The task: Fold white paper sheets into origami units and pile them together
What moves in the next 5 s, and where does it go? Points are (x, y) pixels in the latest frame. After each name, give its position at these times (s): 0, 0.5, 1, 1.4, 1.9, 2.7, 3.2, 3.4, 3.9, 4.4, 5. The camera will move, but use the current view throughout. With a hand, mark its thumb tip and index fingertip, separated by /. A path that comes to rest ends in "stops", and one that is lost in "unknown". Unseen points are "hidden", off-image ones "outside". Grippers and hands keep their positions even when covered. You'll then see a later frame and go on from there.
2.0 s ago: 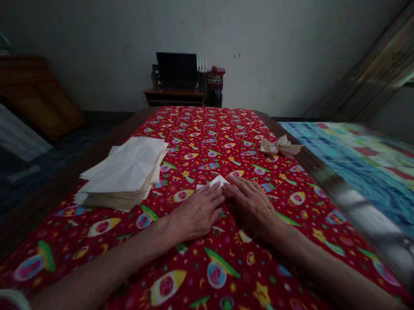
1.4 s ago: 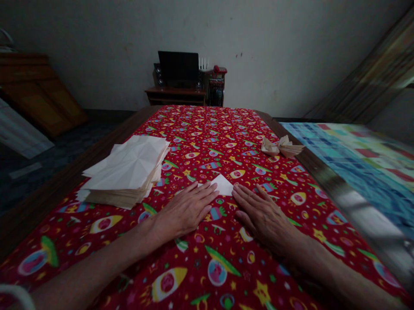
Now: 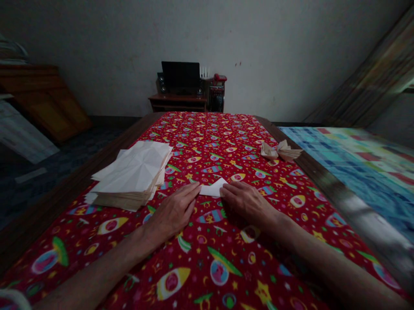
small folded white paper: (217, 189) (217, 188) (218, 188) (217, 188) (216, 188) (219, 186) (218, 186) (218, 186) (215, 182) (215, 184) (219, 201)
left hand: (194, 200)/(203, 187) (193, 200)/(203, 187) (192, 200)/(203, 188) (193, 200)/(202, 188) (192, 201)/(203, 188) (209, 192)/(212, 188) (207, 189)/(205, 191) (208, 188)/(207, 190) (223, 192)/(218, 176) (214, 195)/(216, 190) (220, 193)/(223, 195)

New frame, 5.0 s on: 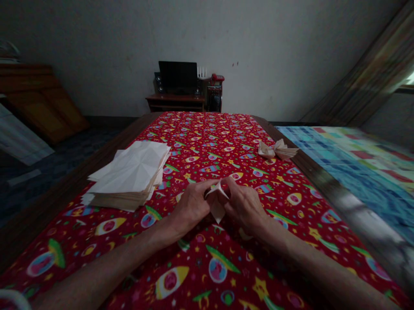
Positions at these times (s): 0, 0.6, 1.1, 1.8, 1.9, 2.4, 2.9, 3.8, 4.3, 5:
left hand: (217, 192)/(221, 194) (206, 193)/(217, 187) (206, 199)/(214, 195) (209, 208)/(214, 205) (210, 209)/(216, 205) (209, 209)/(214, 206) (211, 211)/(213, 206) (208, 212)/(216, 201) (207, 204)/(207, 208) (204, 204)/(203, 204)
right hand: (225, 199)/(223, 191) (228, 196)/(227, 198) (226, 199)/(225, 202) (226, 209)/(224, 209) (225, 209)/(223, 208) (225, 215)/(223, 217) (224, 215)/(213, 205) (224, 214)/(217, 211) (225, 206)/(222, 211) (224, 203)/(225, 204)

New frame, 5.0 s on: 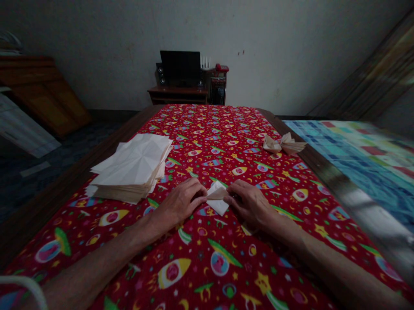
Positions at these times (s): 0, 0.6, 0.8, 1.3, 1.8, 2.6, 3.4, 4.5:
left hand: (207, 198)/(205, 198) (206, 195)/(204, 198) (206, 196)/(204, 198) (206, 193)/(202, 196) (207, 194)/(203, 197) (214, 192)/(207, 195) (205, 193)/(208, 177) (193, 209)/(219, 196)
right hand: (227, 197)/(228, 199) (225, 202)/(224, 187) (224, 196)/(227, 203) (224, 191)/(229, 198) (222, 190)/(229, 196) (223, 188)/(231, 195) (224, 189)/(231, 195) (234, 222)/(220, 199)

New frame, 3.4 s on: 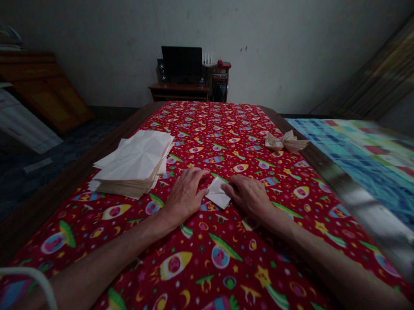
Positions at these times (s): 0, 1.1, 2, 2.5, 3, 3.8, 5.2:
small folded white paper: (219, 193) (219, 194) (217, 193) (218, 194) (220, 190) (225, 184) (218, 190)
left hand: (206, 189)/(210, 174) (194, 205)/(220, 192) (196, 201)/(212, 195) (195, 196)/(208, 191) (214, 187)/(209, 194) (219, 187)/(217, 168) (208, 203)/(219, 193)
right hand: (225, 186)/(232, 192) (234, 218)/(221, 196) (224, 208)/(217, 188) (231, 207)/(224, 190) (222, 199)/(223, 190) (228, 177)/(232, 183) (234, 205)/(223, 198)

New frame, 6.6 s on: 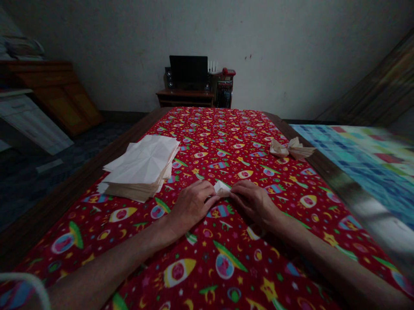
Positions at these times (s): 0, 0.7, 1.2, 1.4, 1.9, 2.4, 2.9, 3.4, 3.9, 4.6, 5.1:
left hand: (218, 197)/(215, 200) (212, 194)/(208, 197) (213, 195)/(208, 199) (212, 195)/(209, 196) (220, 204)/(228, 187) (220, 211)/(228, 194) (215, 212)/(225, 194) (204, 211)/(214, 197) (209, 198)/(210, 199) (210, 196)/(208, 198) (208, 193)/(206, 198)
right hand: (233, 196)/(231, 199) (230, 189)/(237, 195) (230, 189)/(237, 194) (229, 189)/(237, 193) (229, 189)/(237, 193) (232, 190)/(235, 191) (242, 215)/(222, 194) (245, 216)/(227, 197) (230, 201)/(229, 201) (229, 190)/(230, 194) (229, 190)/(230, 193)

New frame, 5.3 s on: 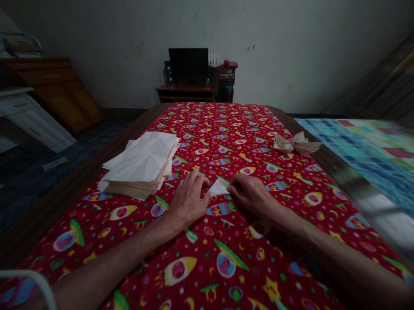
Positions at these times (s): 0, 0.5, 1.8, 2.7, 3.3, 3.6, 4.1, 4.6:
small folded white paper: (219, 188) (221, 187) (217, 183) (221, 191) (222, 196) (222, 198) stops
left hand: (207, 191)/(209, 187) (207, 209)/(227, 193) (205, 192)/(211, 187) (211, 191)/(223, 180) (212, 196)/(225, 186) (217, 198)/(225, 192) (213, 204)/(226, 197) (211, 210)/(223, 195)
right hand: (231, 187)/(232, 190) (232, 189)/(230, 193) (228, 186)/(227, 190) (229, 195)/(225, 191) (233, 195)/(231, 196) (234, 202)/(227, 195) (240, 209)/(226, 196) (242, 215)/(226, 200)

